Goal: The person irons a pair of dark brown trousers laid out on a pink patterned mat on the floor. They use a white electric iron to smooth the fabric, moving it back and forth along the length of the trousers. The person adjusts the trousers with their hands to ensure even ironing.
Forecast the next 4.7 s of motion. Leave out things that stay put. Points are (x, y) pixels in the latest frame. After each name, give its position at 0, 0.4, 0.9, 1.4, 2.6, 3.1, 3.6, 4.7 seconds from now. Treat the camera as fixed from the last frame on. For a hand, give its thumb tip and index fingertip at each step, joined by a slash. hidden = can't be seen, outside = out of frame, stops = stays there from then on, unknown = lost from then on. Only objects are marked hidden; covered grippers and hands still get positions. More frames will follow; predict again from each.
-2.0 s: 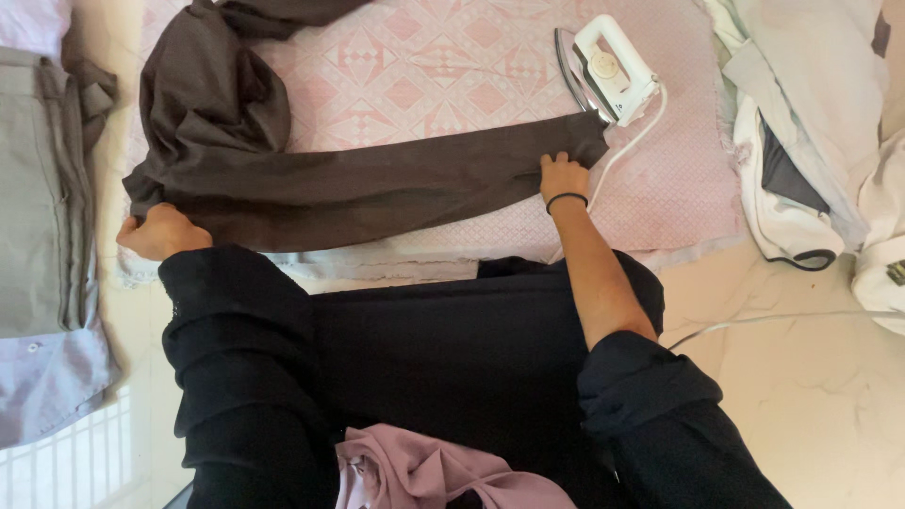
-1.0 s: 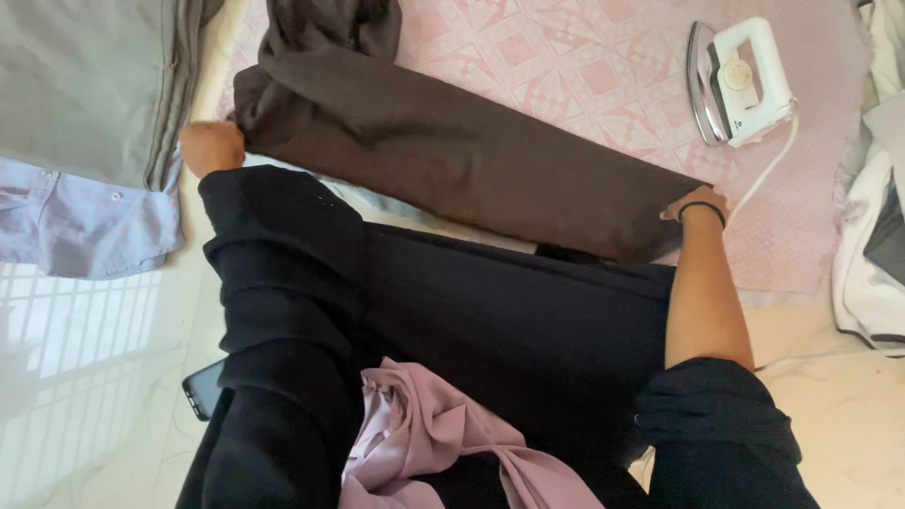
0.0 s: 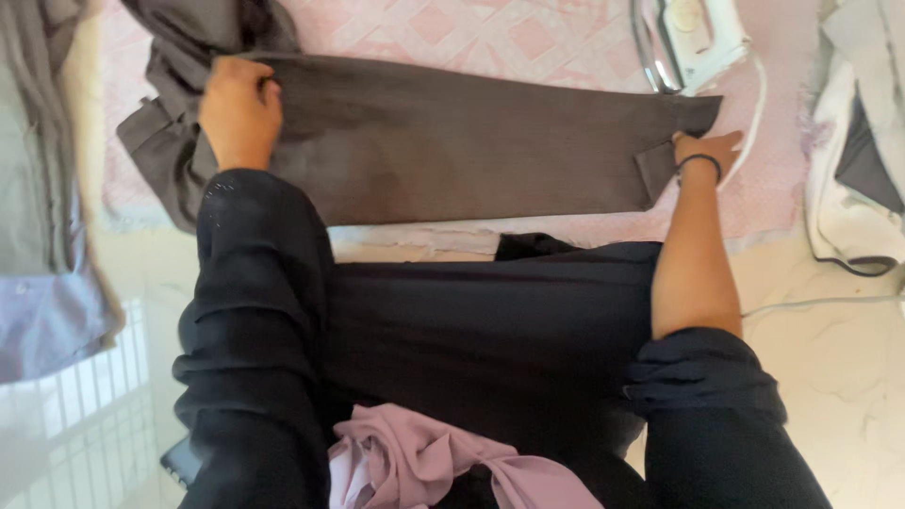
dark brown trousers: (389, 139) (377, 129) (362, 137) (373, 137) (397, 117) (385, 131) (360, 130) (320, 101)
left hand: (270, 85)/(256, 55) (165, 125)/(170, 109) (98, 163)/(66, 174) (193, 86)/(172, 51) (232, 49)/(197, 26) (376, 191)/(377, 164) (376, 202)/(380, 197) (420, 217)/(431, 149)
right hand: (679, 125)/(747, 128) (702, 154)/(763, 133) (646, 156)/(690, 150) (689, 144)/(726, 114) (702, 134)/(767, 113) (691, 174)/(723, 164) (729, 159)/(753, 160) (727, 47)/(770, 31)

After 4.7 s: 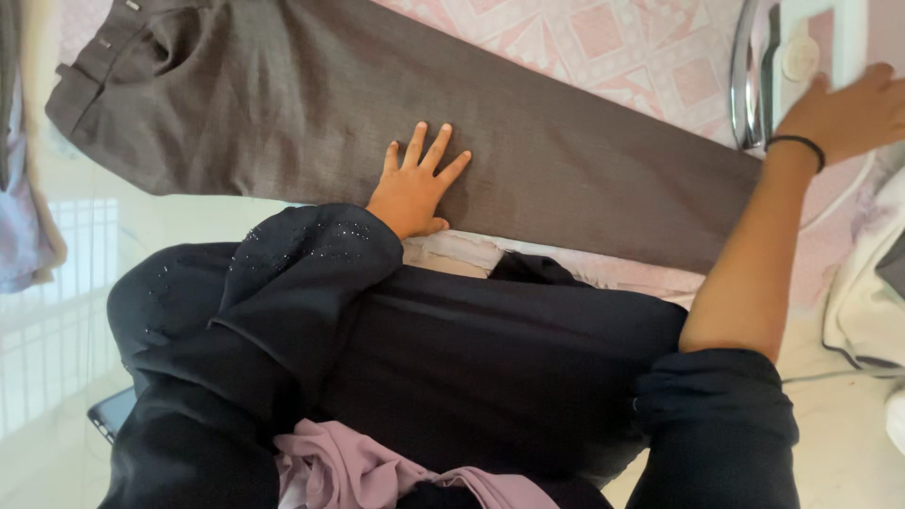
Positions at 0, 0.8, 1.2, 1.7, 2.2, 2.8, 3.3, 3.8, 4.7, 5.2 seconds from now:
white electric iron: (796, 68) (593, 65) (454, 163) (478, 123) (478, 123) (478, 123) (478, 123) (456, 128) (515, 121) (574, 131)
left hand: (443, 226)/(468, 152) (425, 189)/(405, 104) (375, 114)/(362, 81) (360, 112)/(342, 93) outside (575, 365)/(564, 329) (424, 272)/(409, 247) (466, 258)/(446, 226) (469, 227)/(463, 184) (478, 231)/(475, 183)
right hand: (821, 81)/(879, 73) (641, 88)/(675, 42) (464, 213)/(476, 180) (252, 438)/(256, 417) outside outside (492, 349)/(501, 298) (486, 162)/(499, 140) (504, 130)/(562, 69) (579, 135)/(658, 91)

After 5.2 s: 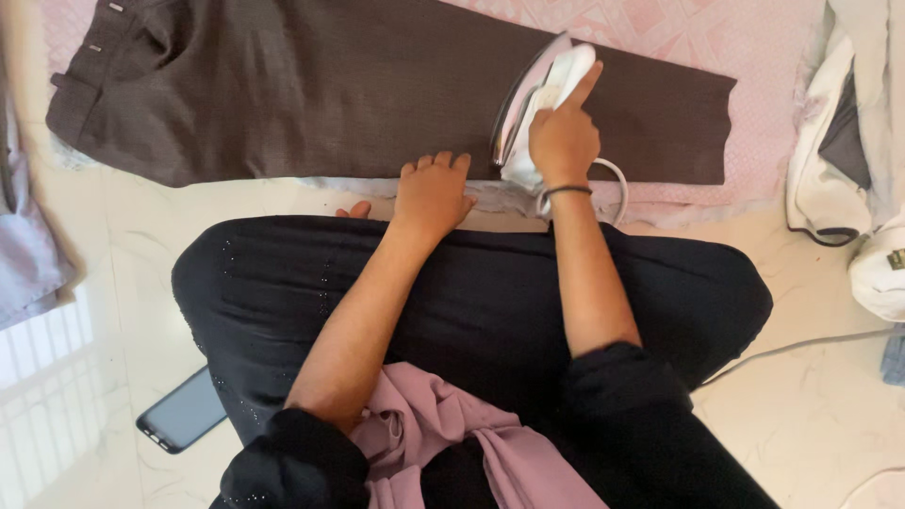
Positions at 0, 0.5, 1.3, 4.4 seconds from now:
white electric iron: (540, 113) (570, 150) (672, 128) (380, 98)
left hand: (471, 201)/(464, 159) (482, 206)/(475, 159) (490, 206)/(482, 163) unknown
right hand: (549, 111)/(609, 67) (583, 157)/(647, 127) (690, 118)/(776, 108) (371, 126)/(352, 36)

